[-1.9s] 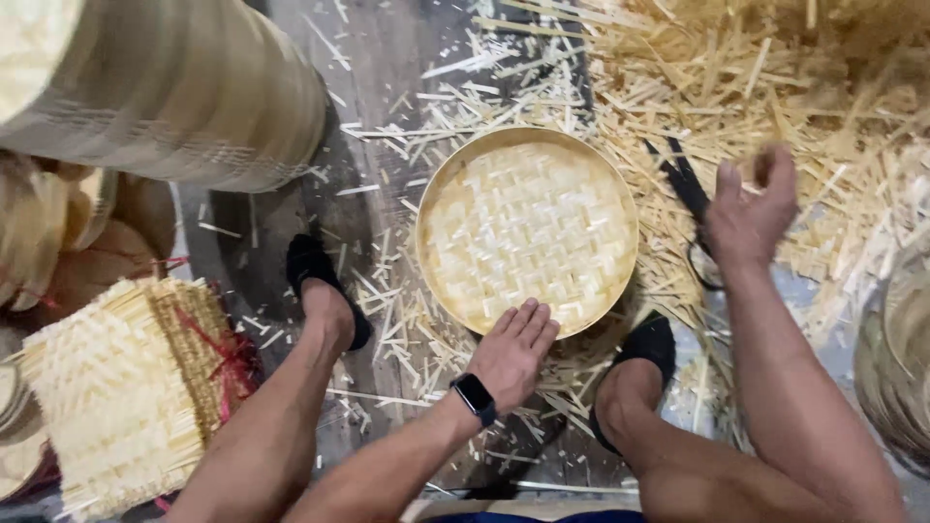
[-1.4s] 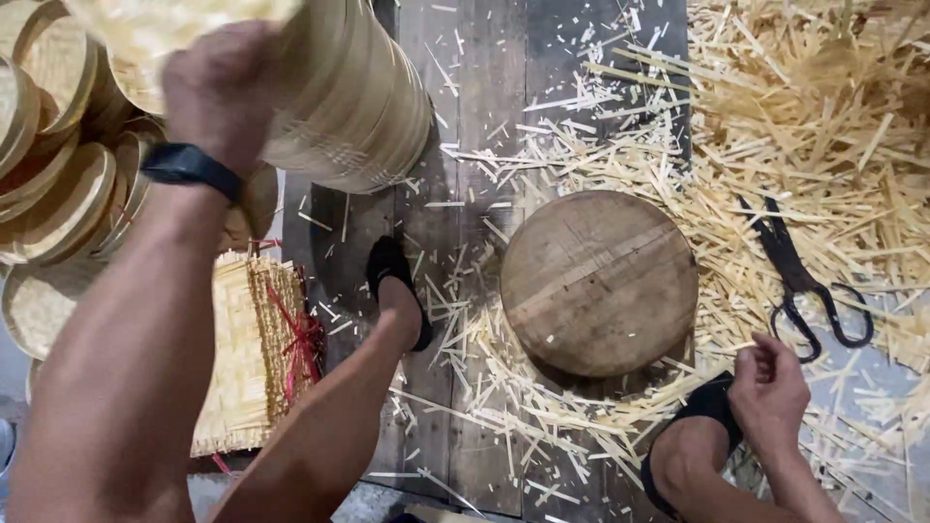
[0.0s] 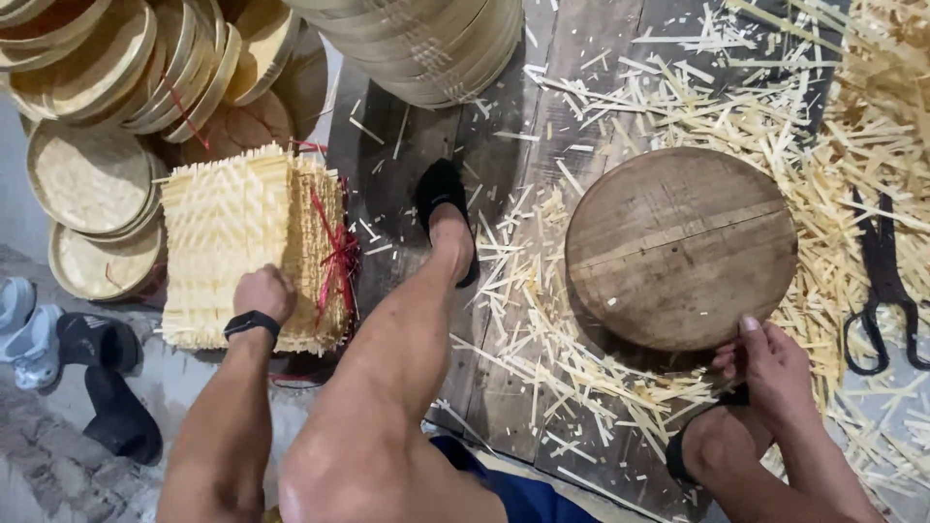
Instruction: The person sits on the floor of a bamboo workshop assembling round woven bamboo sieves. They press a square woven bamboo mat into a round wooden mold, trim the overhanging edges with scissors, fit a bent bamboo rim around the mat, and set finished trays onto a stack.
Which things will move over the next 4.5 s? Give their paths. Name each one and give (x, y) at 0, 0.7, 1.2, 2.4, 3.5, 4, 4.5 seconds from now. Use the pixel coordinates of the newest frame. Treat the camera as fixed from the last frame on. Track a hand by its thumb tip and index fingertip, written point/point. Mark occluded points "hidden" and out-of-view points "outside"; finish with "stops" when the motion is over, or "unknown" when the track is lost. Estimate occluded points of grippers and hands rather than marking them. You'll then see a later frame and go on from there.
woven bamboo mat: (225, 247) (394, 108) (694, 259) (697, 246) (683, 242) (698, 241) (698, 241)
left hand: (285, 275)/(276, 283) (486, 257)/(455, 236) (618, 350)/(609, 330) (610, 239)/(598, 231) (587, 228)/(563, 214) (575, 196)/(529, 169) (590, 190)/(549, 158)
right hand: (746, 320)/(730, 341) (789, 312)/(767, 310) (787, 298)/(796, 292) (677, 306)/(700, 258) outside outside outside

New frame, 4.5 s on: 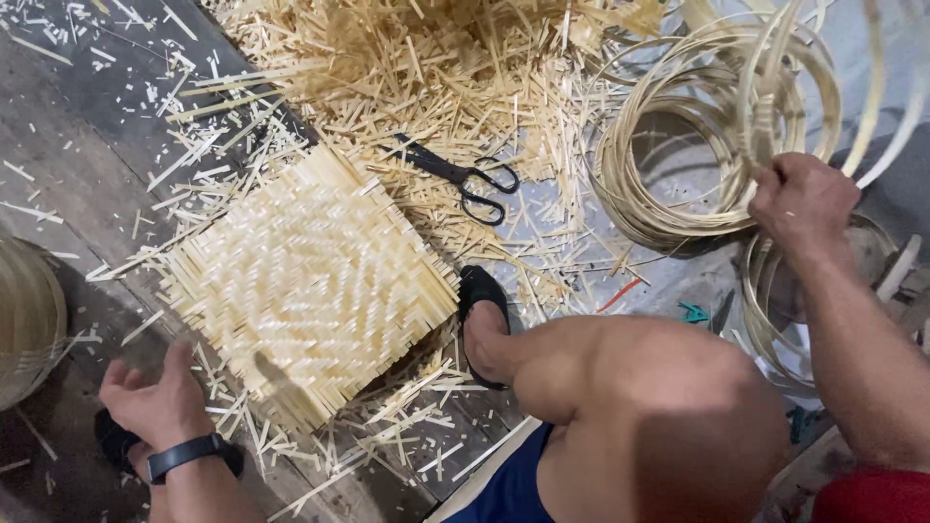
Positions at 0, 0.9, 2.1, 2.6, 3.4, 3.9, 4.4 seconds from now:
bent bamboo rim hoop: (799, 80) (801, 118) (337, 240) (287, 256) (317, 280) (315, 276) (322, 280)
bunch of bamboo hoops: (756, 116) (745, 132) (604, 190) stops
left hand: (186, 346)/(123, 364) (216, 316)/(151, 321) (152, 327)/(190, 342) (133, 358)/(168, 350) (215, 362)/(200, 358) (222, 357)/(212, 353) (233, 357)/(225, 358)
right hand: (761, 175)/(770, 180) (804, 160)/(831, 174) (324, 110)/(358, 142) (342, 178)/(335, 170) (361, 223)/(353, 206) (359, 221)/(360, 209) (368, 220)/(370, 208)

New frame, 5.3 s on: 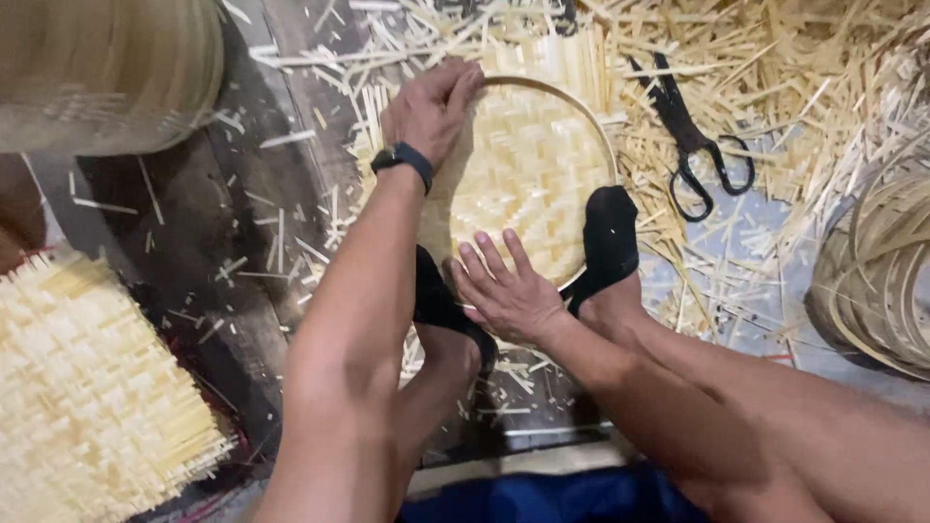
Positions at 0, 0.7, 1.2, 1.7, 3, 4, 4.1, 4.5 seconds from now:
woven bamboo mat: (509, 182) (503, 220) (493, 225) (464, 187) (485, 218) (475, 215) stops
bent bamboo rim hoop: (501, 189) (500, 229) (490, 228) (464, 187) (486, 214) (475, 210) stops
large black scissors: (687, 138) (687, 138) (687, 138) (687, 138) (687, 138) (618, 173) (597, 162) (596, 154)
left hand: (479, 78)/(475, 69) (471, 96)/(460, 122) (414, 115)/(406, 124) (334, 158)/(336, 164) (361, 185)/(387, 192) (550, 219)/(519, 149) (550, 223)/(519, 149) (547, 242)/(536, 162)
right hand: (470, 314)/(453, 262) (506, 80)/(516, 102) (555, 98)/(559, 137) (648, 46)/(671, 47) (627, 186)/(594, 193) (618, 208)/(652, 191) (606, 203)/(644, 187) (608, 186)/(645, 178)

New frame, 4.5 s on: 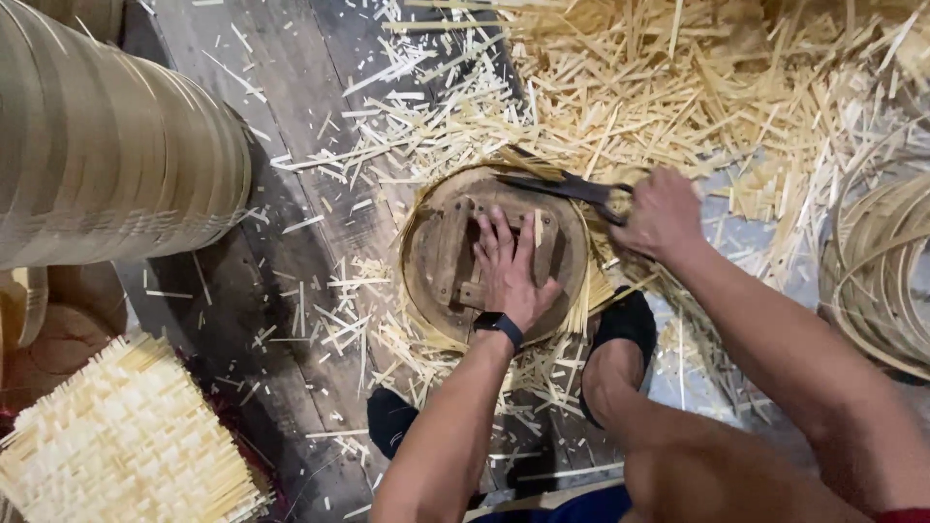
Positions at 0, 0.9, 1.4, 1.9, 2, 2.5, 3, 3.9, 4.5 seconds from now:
large black scissors: (593, 193) (618, 184) (601, 192) (591, 194) (564, 186) (572, 186) (578, 191) (598, 194) (570, 192)
left hand: (553, 284)/(528, 212) (518, 319)/(542, 264) (559, 272)/(502, 243) (544, 306)/(520, 250) (543, 305)/(518, 252) (516, 317)/(527, 266) (552, 271)/(490, 216) (519, 323)/(532, 254) (554, 280)/(490, 239)
right hand: (614, 220)/(652, 207) (637, 209)/(669, 186) (621, 222)/(650, 188) (617, 215)/(642, 195) (601, 216)/(627, 185) (602, 210)/(634, 184) (598, 218)/(633, 189) (623, 218)/(650, 198) (590, 219)/(625, 192)

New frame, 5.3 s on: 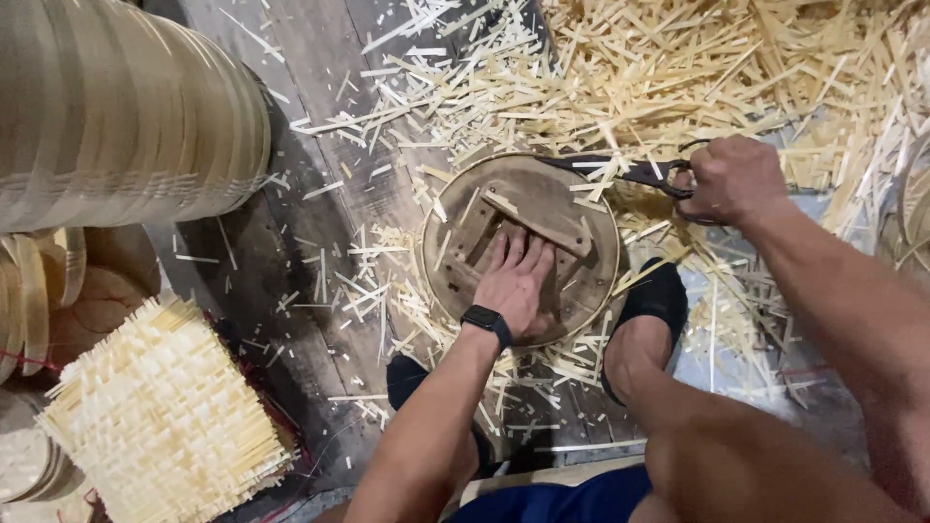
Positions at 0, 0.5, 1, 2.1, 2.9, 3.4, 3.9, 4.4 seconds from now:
round wooden mold: (520, 250) (516, 255) (519, 260) (525, 265) (531, 269) (526, 265) (527, 257) (526, 210)
bent bamboo rim hoop: (520, 250) (516, 255) (519, 260) (525, 265) (532, 268) (528, 264) (527, 257) (526, 212)
large black scissors: (639, 173) (637, 173) (614, 164) (753, 131) (723, 165) stops
left hand: (548, 322)/(544, 244) (514, 307)/(542, 265) (515, 308)/(547, 277) (518, 212)/(511, 212) (571, 184)/(548, 178) (455, 211)/(442, 212) (438, 291)/(439, 295) (504, 302)/(494, 301)
right hand: (674, 196)/(700, 184) (675, 201)/(698, 181) (671, 180)/(682, 167) (737, 173)/(782, 170) (620, 248)/(627, 252) (611, 273)/(625, 268) (607, 276)/(622, 260) (609, 253)/(616, 253)

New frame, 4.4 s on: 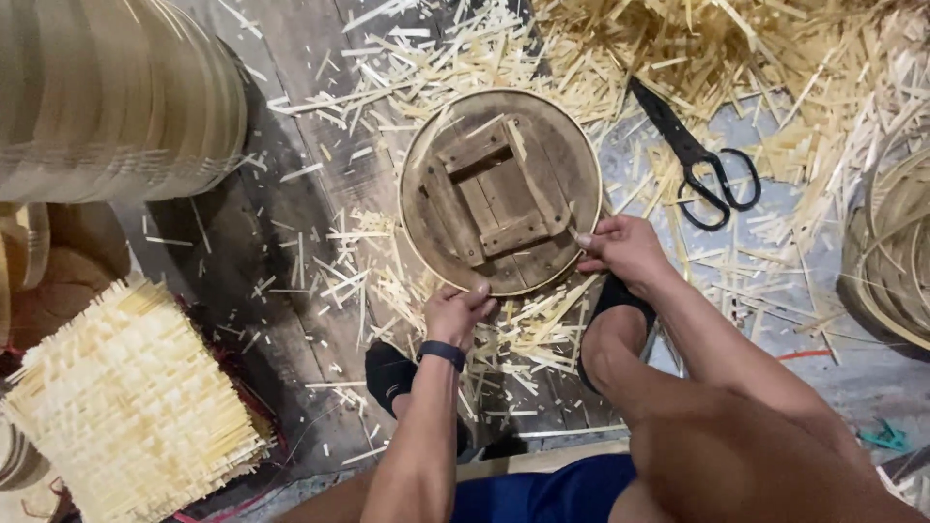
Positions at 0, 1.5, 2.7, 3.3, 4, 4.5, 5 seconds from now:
round wooden mold: (501, 192) (569, 207) (485, 194) stops
woven bamboo mat: hidden (415, 147) outside outside outside outside outside
bent bamboo rim hoop: (501, 192) (413, 140) outside outside hidden hidden hidden
woven bamboo mat: (134, 400) (134, 400) (134, 400) (134, 400) (116, 411) (85, 409) (164, 304)
left hand: (478, 284)/(468, 283) (250, 126)/(302, 167) outside outside (208, 388)/(196, 385) (148, 396)/(153, 394) (260, 452)/(251, 417)
right hand: (582, 237)/(589, 237) (626, 197)/(591, 196) (599, 250)/(594, 260) (595, 250)/(594, 263) (595, 241)/(595, 258) (593, 239)/(591, 254) (629, 208)/(601, 218)

